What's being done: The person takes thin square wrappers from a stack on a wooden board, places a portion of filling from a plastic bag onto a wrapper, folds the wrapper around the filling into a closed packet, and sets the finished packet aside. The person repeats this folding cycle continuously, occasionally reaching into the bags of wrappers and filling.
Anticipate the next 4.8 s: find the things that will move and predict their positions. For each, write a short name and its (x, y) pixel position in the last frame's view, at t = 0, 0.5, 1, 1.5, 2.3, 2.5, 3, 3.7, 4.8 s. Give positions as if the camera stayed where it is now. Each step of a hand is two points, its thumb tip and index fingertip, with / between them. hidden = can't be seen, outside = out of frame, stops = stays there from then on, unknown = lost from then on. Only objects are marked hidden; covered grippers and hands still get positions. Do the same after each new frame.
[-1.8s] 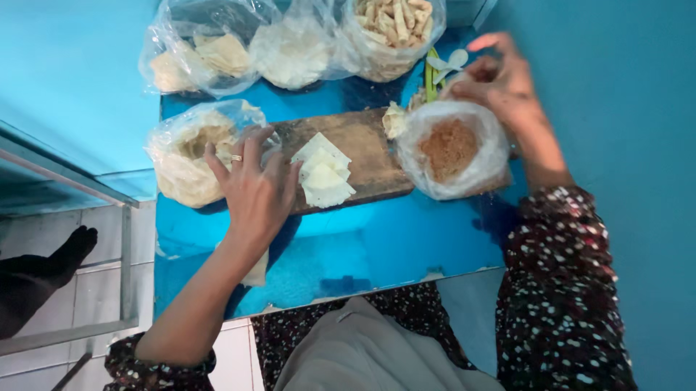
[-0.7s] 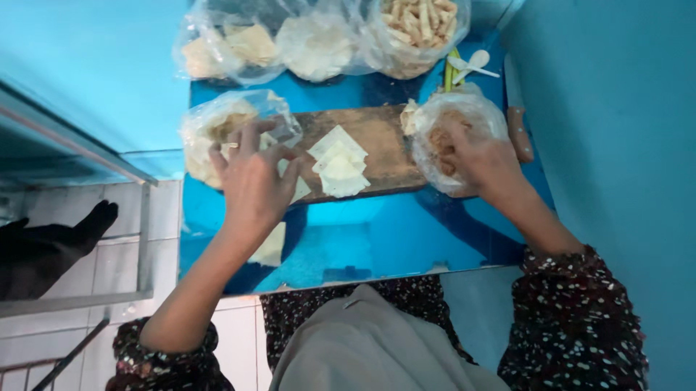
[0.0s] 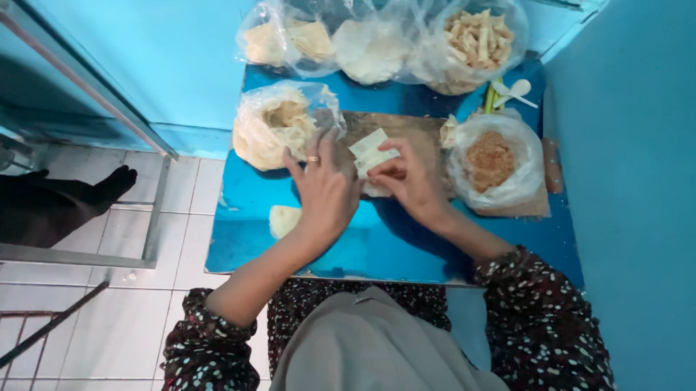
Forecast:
left hand: (360, 185)/(345, 158) (354, 181)/(349, 177) (368, 178)/(366, 174) (366, 177)/(378, 164) (368, 179)/(378, 169) (366, 184)/(371, 175) (358, 194)/(357, 187) (375, 172)/(369, 172) (372, 169)/(368, 167)
right hand: (375, 179)/(383, 150) (380, 192)/(372, 174) (398, 189)/(399, 155) (398, 189)/(401, 153) (395, 184)/(402, 149) (390, 182)/(402, 147) (385, 191)/(389, 168) (383, 174)/(387, 149) (384, 165)/(390, 152)

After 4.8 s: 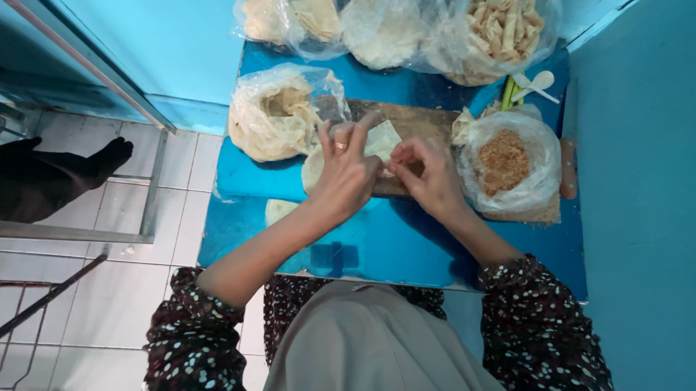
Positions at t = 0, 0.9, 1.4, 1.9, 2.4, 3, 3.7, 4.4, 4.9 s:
thin pale pastry wrapper: (386, 171) (377, 170) (381, 166) (388, 149) hidden hidden hidden hidden hidden
left hand: (377, 173)/(372, 171) (361, 155)/(376, 124) (360, 160)/(370, 149) (364, 162)/(368, 152) (382, 177)/(376, 176) (396, 184)/(386, 177) (360, 166)/(347, 154) (366, 167)/(364, 161) (366, 163)/(371, 152)
right hand: (390, 168)/(397, 154) (385, 165)/(385, 146) (380, 136)/(383, 115) (390, 153)/(391, 120) (541, 2)/outside (489, 179)/(495, 156) (378, 165)/(391, 140) (408, 171)/(414, 147) (435, 155)/(450, 126)

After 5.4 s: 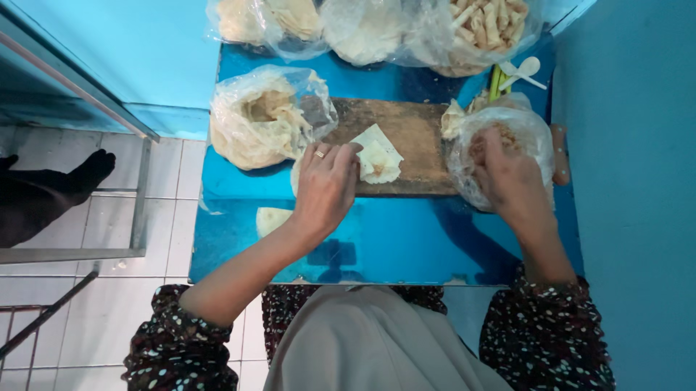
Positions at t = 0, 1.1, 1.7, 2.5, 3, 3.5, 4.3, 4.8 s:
left hand: (354, 163)/(359, 152) (354, 176)/(360, 154) (364, 182)/(377, 158) (359, 175)/(355, 173) (365, 164)/(358, 157) (369, 162)/(367, 160) (373, 159)/(366, 159) (371, 153)/(371, 148)
right hand: (476, 172)/(487, 133) (376, 172)/(378, 152) (399, 179)/(405, 146) (389, 169)/(396, 140) (379, 164)/(389, 140) (383, 166)/(387, 150) (384, 155)/(387, 136) (385, 147)/(387, 131)

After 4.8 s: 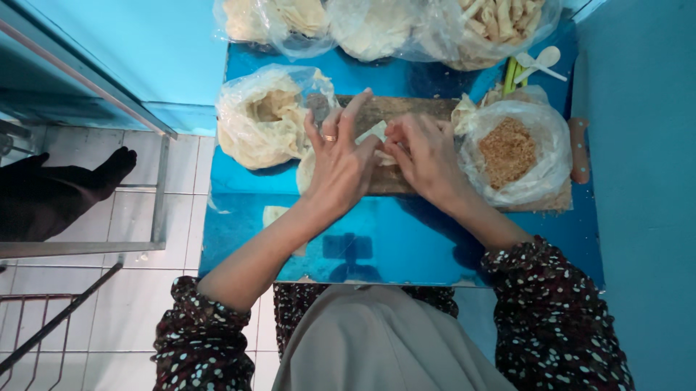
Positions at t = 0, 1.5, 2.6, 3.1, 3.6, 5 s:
thin pale pastry wrapper: (384, 157) (387, 160) (394, 160) (384, 178) (372, 176) (379, 175)
left hand: (373, 154)/(373, 149) (375, 170)/(375, 124) (387, 176)/(390, 149) (371, 188)/(374, 175) (354, 188)/(353, 169) (372, 184)/(373, 168)
right hand: (388, 148)/(389, 131) (389, 132)/(400, 102) (414, 161)/(403, 143) (397, 188)/(394, 155) (382, 183)/(382, 165) (384, 187)/(389, 165)

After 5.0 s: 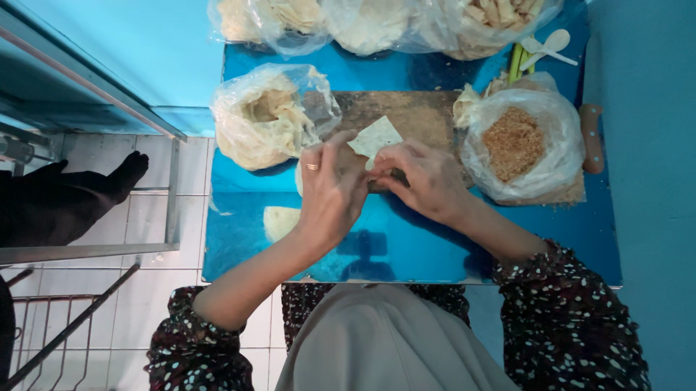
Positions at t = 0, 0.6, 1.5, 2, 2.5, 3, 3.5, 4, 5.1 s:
left hand: (365, 179)/(365, 163) (364, 182)/(364, 171) (358, 201)/(359, 181) (360, 194)/(362, 173) (363, 188)/(361, 178) (366, 190)/(363, 180) (363, 199)/(366, 180) (363, 197)/(364, 181) (368, 187)/(371, 180)
right hand: (377, 183)/(381, 159) (385, 177)/(386, 153) (329, 134)/(311, 138) (397, 166)/(375, 155) (411, 166)/(395, 153) (392, 166)/(380, 148) (341, 118)/(324, 113) (408, 143)/(385, 145) (386, 181)/(386, 172)

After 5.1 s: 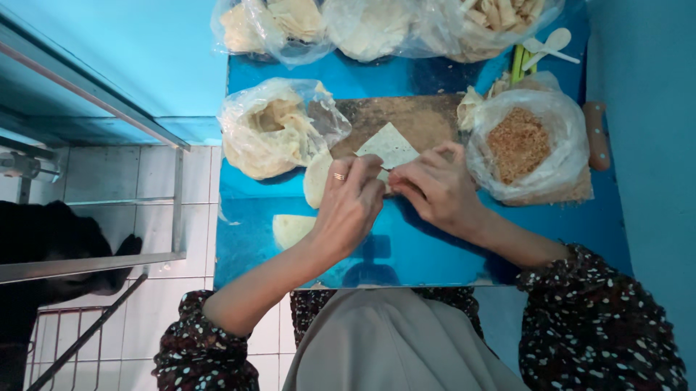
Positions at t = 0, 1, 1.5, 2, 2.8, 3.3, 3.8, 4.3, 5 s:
thin pale pastry wrapper: (386, 182) (388, 183) (388, 177) (385, 177) (497, 106) hidden hidden hidden hidden
left hand: (379, 196)/(382, 189) (381, 194)/(384, 187) (384, 191)/(384, 184) (357, 175)/(371, 136) (370, 178)/(385, 146) (385, 182)/(384, 174) (362, 193)/(372, 174) (375, 195)/(358, 185) (363, 188)/(355, 182)
right hand: (396, 189)/(396, 181) (395, 192)/(401, 169) (398, 184)/(398, 171) (404, 187)/(395, 175) (523, 110)/(519, 81) unknown

